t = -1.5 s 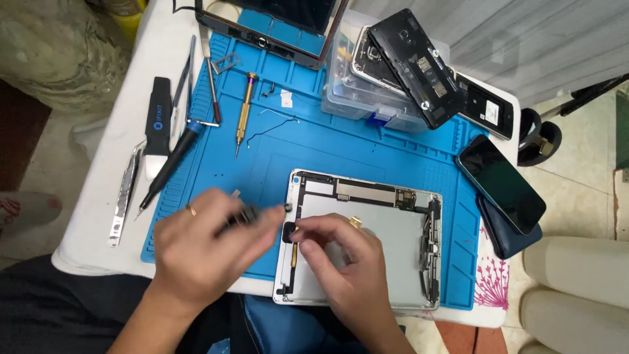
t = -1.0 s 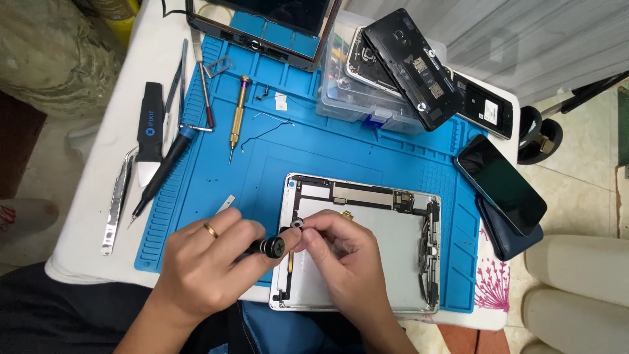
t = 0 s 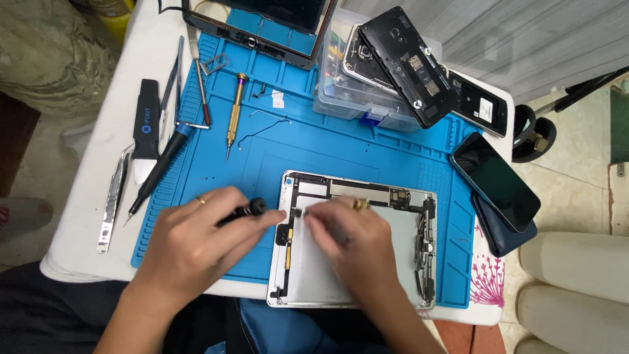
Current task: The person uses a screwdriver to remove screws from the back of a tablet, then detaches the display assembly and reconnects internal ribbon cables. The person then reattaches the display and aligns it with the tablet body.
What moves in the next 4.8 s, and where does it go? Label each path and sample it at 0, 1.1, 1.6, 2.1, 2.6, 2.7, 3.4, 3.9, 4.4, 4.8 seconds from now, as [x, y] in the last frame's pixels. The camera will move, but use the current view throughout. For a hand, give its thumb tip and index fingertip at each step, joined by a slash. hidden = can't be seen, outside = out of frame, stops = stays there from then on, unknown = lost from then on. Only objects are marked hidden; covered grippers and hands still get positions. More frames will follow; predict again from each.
black precision screwdriver: [239, 213] [228, 204] [227, 200] [229, 199] [230, 198] [230, 198] [232, 198] [233, 199] [234, 207] [237, 209]
small black camera module: [297, 212] [289, 178] stops
left hand: [272, 220]/[274, 219] [246, 206]/[262, 207] [249, 205]/[259, 204] [249, 206]/[263, 203] [250, 206]/[262, 203] [250, 206]/[262, 203] [254, 207]/[262, 204] [251, 209]/[264, 204] [257, 216]/[263, 212] [280, 237]/[272, 216]
right hand: [309, 218]/[310, 213] [299, 182]/[301, 171] [305, 194]/[306, 172] [304, 193]/[299, 176] [305, 197]/[299, 177] [306, 196]/[303, 176] [311, 195]/[301, 179] [315, 197]/[300, 179] [312, 199]/[300, 180] [311, 201]/[297, 179]

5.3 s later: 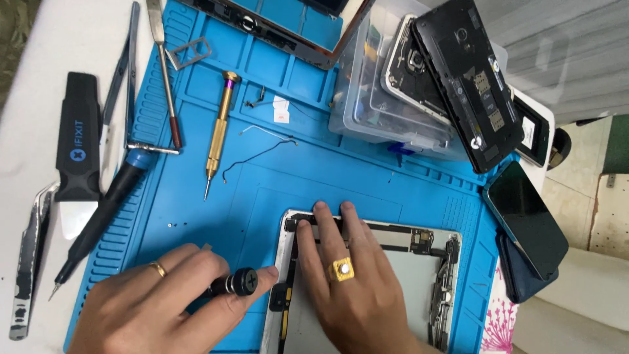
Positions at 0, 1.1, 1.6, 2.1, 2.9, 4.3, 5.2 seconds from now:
black precision screwdriver: [222, 286] [256, 253] [257, 251] [258, 249] [246, 247] [163, 233] [158, 208]
thin silver metal bracket: [206, 248] hidden hidden hidden hidden [196, 265] hidden
left hand: [280, 319]/[268, 285] [270, 259]/[290, 245] [280, 260]/[280, 252] [280, 262]/[280, 251] [281, 259]/[278, 245] [216, 266]/[184, 255] [202, 247]/[183, 254]
right hand: [309, 257]/[299, 224] [320, 260]/[306, 226] [323, 260]/[305, 224] [322, 254]/[304, 224] [333, 255]/[310, 224] [346, 291]/[348, 252] [321, 336]/[305, 321]

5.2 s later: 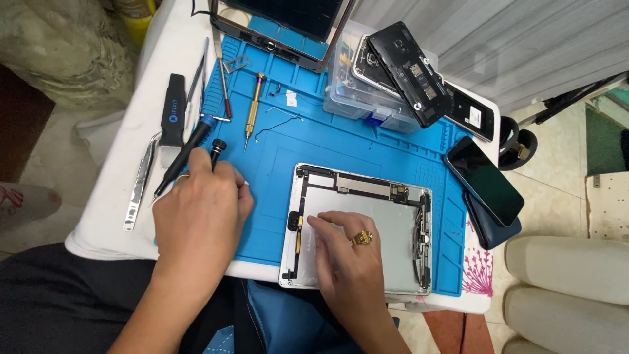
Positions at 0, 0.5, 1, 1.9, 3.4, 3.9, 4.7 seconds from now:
black precision screwdriver: [214, 157] [216, 159] [261, 184] [272, 190] stops
left hand: [240, 187]/[227, 192] [247, 191]/[232, 193] [300, 212]/[292, 218] [291, 204]/[297, 190] [292, 207]/[302, 187] [290, 204]/[302, 185] [290, 205]/[305, 181]
right hand: [323, 238]/[310, 220] [313, 236]/[299, 220] [287, 244]/[289, 253] [307, 205]/[306, 217] [299, 223]/[307, 198] [301, 228]/[307, 194] [304, 220]/[310, 197]

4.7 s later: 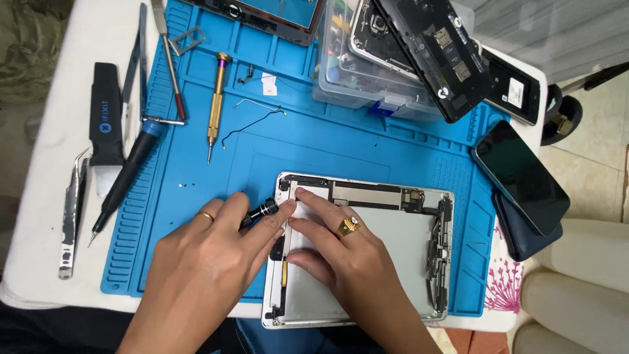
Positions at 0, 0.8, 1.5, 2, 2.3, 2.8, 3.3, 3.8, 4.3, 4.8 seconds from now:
black precision screwdriver: [251, 216] [252, 216] [251, 216] [251, 216] [251, 218] [256, 219] [257, 220] [191, 195] [47, 188] [73, 191]
left hand: [270, 232]/[288, 202] [252, 236]/[286, 205] [250, 236]/[285, 203] [249, 236]/[286, 205] [249, 237]/[286, 207] [251, 239]/[283, 207] [257, 240]/[286, 205] [197, 221]/[236, 178] [77, 181]/outside [115, 189]/[8, 147]

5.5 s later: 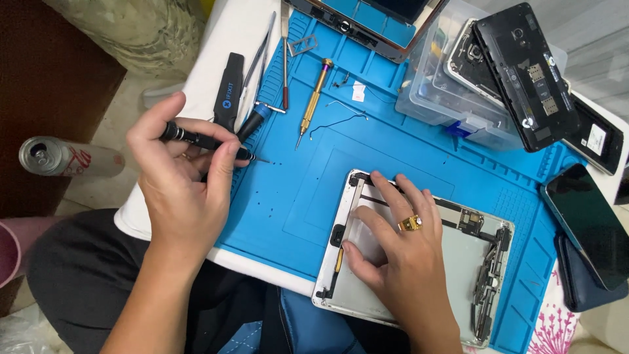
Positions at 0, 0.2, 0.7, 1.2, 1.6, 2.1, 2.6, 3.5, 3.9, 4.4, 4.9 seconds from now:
black precision screwdriver: [209, 143] [209, 142] [209, 143] [209, 144] [266, 184] [324, 201] stops
left hand: [228, 139]/[180, 105] [230, 138]/[182, 105] [226, 137]/[179, 105] [226, 137]/[179, 106] [280, 187]/[242, 143] [335, 207]/[311, 165] [337, 205]/[313, 164] stops
right hand: [346, 242]/[353, 217] [346, 240]/[353, 217] [344, 242]/[353, 216] [346, 242]/[354, 217] [348, 237]/[356, 220] [350, 237]/[358, 219] [355, 233]/[358, 215] stops

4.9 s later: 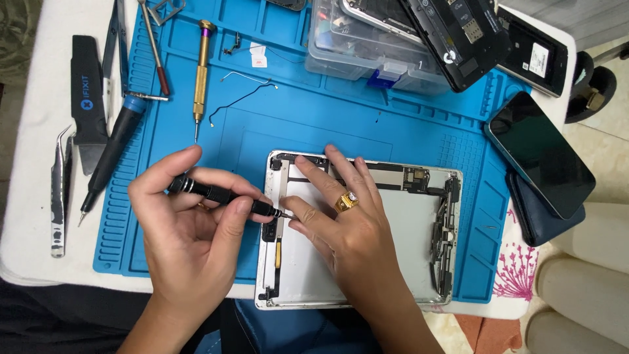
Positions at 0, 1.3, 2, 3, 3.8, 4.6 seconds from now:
black precision screwdriver: [228, 198] [254, 165] [291, 161] hidden hidden outside
thin silver metal bracket: [284, 187] [286, 184] [287, 189] [283, 213] [281, 218] [275, 186]
left hand: [245, 199]/[196, 158] [274, 177]/[244, 140] [295, 170]/[281, 147] [295, 158]/[328, 146] [294, 161]/[322, 148] [0, 128]/outside
right hand: [290, 221]/[284, 201] [291, 224]/[291, 203] [287, 227]/[288, 197] [289, 222]/[285, 193] [288, 221]/[283, 194] [277, 226]/[271, 208]

